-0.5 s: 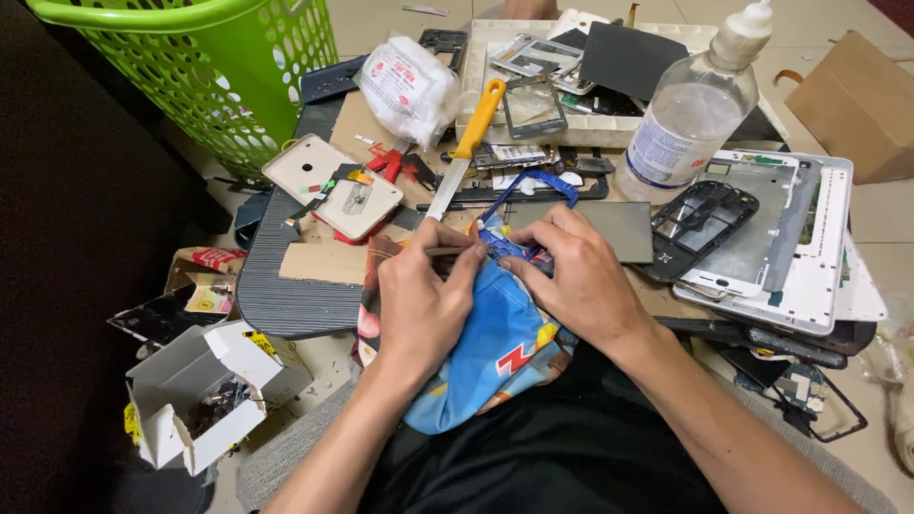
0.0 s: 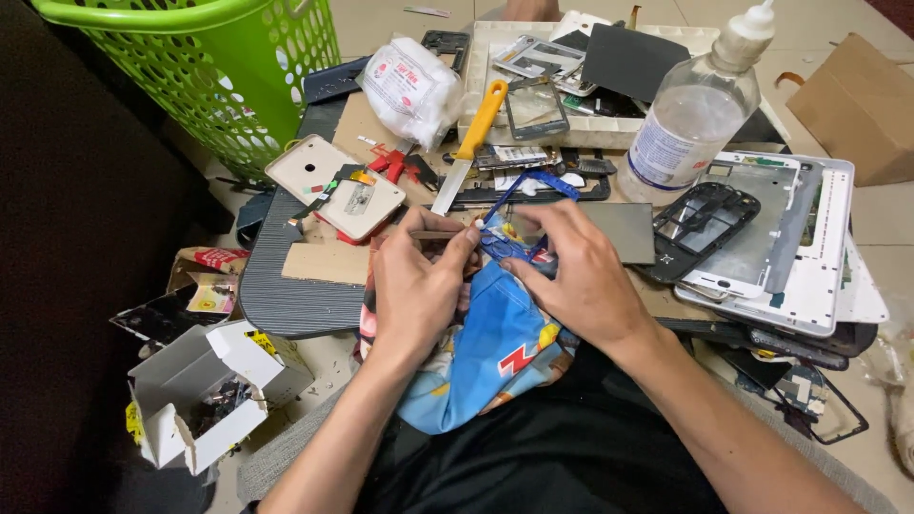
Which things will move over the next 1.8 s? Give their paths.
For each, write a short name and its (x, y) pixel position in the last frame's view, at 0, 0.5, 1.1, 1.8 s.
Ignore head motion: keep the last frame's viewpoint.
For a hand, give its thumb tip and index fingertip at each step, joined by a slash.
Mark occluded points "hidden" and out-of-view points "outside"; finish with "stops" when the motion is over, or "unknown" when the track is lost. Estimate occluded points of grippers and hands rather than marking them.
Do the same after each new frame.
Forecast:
right hand: (512, 263)/(514, 215) (535, 232)/(523, 233) (524, 235)/(518, 239) (593, 179)/(593, 189)

